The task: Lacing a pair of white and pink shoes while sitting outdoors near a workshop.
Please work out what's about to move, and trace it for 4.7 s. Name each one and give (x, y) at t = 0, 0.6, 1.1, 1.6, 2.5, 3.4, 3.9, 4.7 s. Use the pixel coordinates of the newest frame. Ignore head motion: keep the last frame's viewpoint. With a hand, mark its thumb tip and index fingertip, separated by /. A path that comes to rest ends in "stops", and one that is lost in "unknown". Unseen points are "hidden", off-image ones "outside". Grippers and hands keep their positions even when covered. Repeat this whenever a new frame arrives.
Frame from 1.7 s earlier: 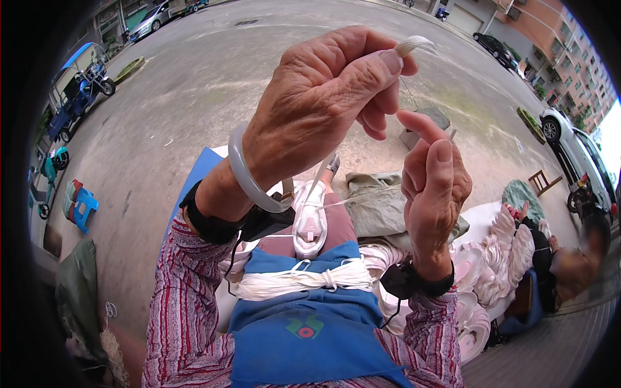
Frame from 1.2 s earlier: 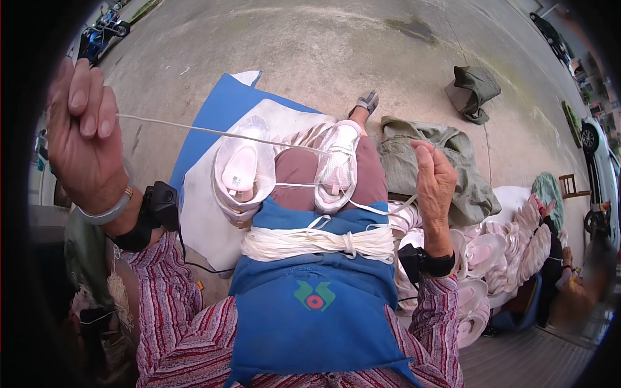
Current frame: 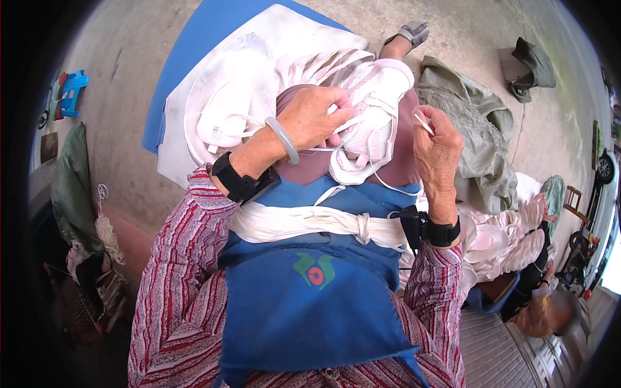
white shoelace: (367, 110) (358, 118) (372, 114) (384, 109) (382, 110) (383, 103) stops
left hand: (352, 114)/(346, 120) (353, 113)/(349, 116) (353, 117)/(350, 117) (368, 105)/(365, 97) (375, 98)/(364, 99) (370, 95)/(365, 92) (368, 94)/(365, 92) (371, 95)/(371, 85)
right hand: (413, 115)/(415, 111) (373, 116)/(374, 112) (385, 120)/(392, 109) (403, 118)/(404, 107) (390, 114)/(396, 108) (397, 106)/(406, 100) (399, 110)/(403, 105) (389, 117)/(398, 113)

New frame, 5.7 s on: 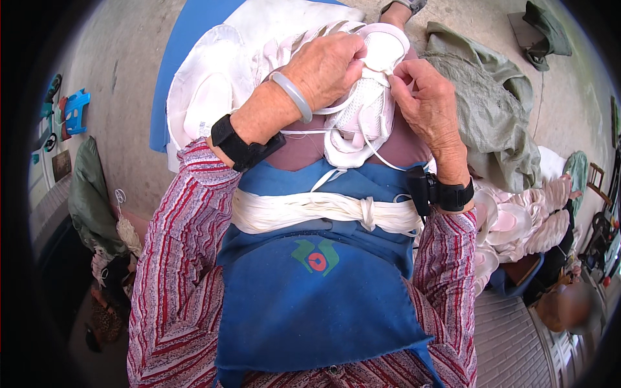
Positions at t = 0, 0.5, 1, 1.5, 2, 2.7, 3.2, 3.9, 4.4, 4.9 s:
left hand: (359, 62)/(358, 55) (369, 65)/(366, 59) (358, 66)/(355, 55) (368, 75)/(358, 75) (371, 65)/(363, 73) (363, 51)/(360, 62) (374, 55)/(364, 67) (362, 58)/(356, 70) (363, 59)/(358, 69) (365, 65)/(359, 71)
right hand: (395, 79)/(399, 74) (390, 79)/(393, 73) (392, 80)/(392, 72) (397, 81)/(400, 72) (399, 81)/(395, 73) (388, 82)/(391, 79) (386, 96)/(394, 90) (380, 90)/(390, 83) (387, 92)/(393, 82) (413, 107)/(414, 105)

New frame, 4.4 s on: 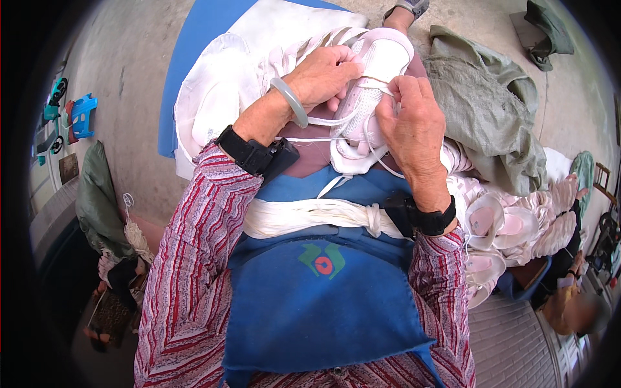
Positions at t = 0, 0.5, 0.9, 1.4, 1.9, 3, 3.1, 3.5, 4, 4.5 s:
white shoelace: (373, 83) (380, 86) (379, 84) (377, 84) (375, 86) (376, 89) (377, 92) (376, 111) stops
left hand: (364, 67)/(360, 77) (367, 73)/(361, 78) (353, 87)/(344, 86) (342, 116)/(330, 111) (336, 129)/(329, 132) (329, 100)/(332, 84) (325, 108)/(326, 86) (308, 165)/(327, 159) (361, 195)/(378, 180) (367, 205)/(371, 194)
right hand: (389, 99)/(394, 89) (415, 113)/(416, 111) (406, 116)/(417, 116) (379, 162)/(388, 161) (342, 182)/(349, 178) (361, 181)/(363, 167) (355, 188)/(359, 177) (383, 204)/(382, 176) (384, 193)/(391, 165) (369, 203)/(375, 185)

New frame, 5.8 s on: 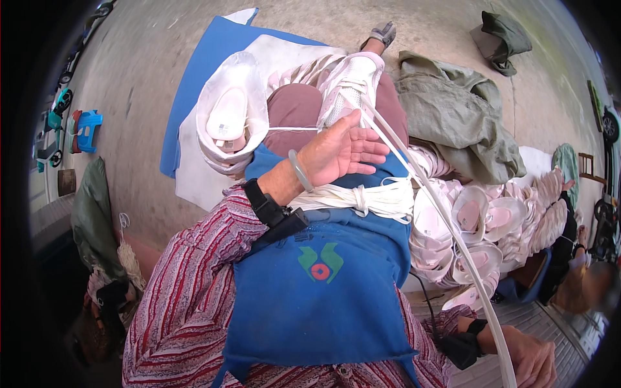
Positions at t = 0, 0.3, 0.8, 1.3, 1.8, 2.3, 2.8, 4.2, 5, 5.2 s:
left hand: (357, 112)/(380, 140) (347, 106)/(361, 113) (329, 122)/(336, 130) (353, 148)/(355, 161) (363, 171)/(362, 181) (337, 118)/(341, 117) (345, 132)/(340, 135) (258, 78)/(269, 72) (319, 91)/(305, 101) (318, 78)/(306, 79)
right hand: outside (523, 376)/(522, 382) (359, 136)/(365, 119) (371, 136)/(364, 131) (355, 119)/(345, 121) (345, 129)/(338, 134) (346, 139)/(351, 145) (427, 124)/(423, 126) (440, 139)/(432, 136) (444, 144)/(438, 143)

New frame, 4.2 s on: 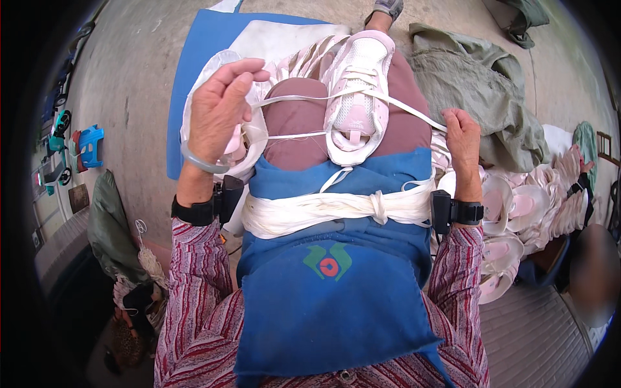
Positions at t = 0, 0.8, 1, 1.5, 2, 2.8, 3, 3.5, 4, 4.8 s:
left hand: (243, 82)/(256, 71) (319, 83)/(305, 94) (316, 67)/(303, 69) (318, 73)/(306, 76) (317, 78)/(306, 81) (316, 98)/(313, 101) (322, 95)/(322, 95) (328, 84)/(324, 86) (330, 83)/(325, 87) (338, 87)/(328, 89)
right hand: (447, 110)/(443, 112) (464, 130)/(454, 125) (466, 131)/(460, 129) (394, 111)/(390, 96) (424, 113)/(419, 100) (407, 126)/(407, 118) (404, 108)/(401, 104) (388, 101)/(393, 102) (390, 97)/(395, 96) (386, 113)/(386, 98)

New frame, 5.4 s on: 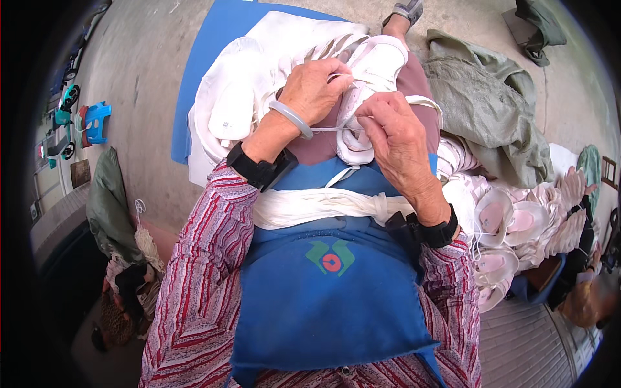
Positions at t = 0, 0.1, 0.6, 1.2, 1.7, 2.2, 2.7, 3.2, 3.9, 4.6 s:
left hand: (350, 81)/(343, 77) (348, 81)/(344, 76) (346, 82)/(342, 79) (344, 88)/(343, 80) (355, 116)/(367, 101) (360, 125)/(356, 126) (351, 102)/(345, 101) (348, 101)/(346, 100) (362, 100)/(357, 97) (365, 97)/(361, 94)
right hand: (364, 120)/(365, 115) (358, 131)/(359, 129) (364, 98)/(366, 94) (358, 90)/(361, 92) (378, 141)/(377, 138) (403, 127)/(409, 134) (398, 117)/(395, 106) (379, 105)/(382, 98) (385, 107)/(388, 99) (390, 110)/(390, 105)

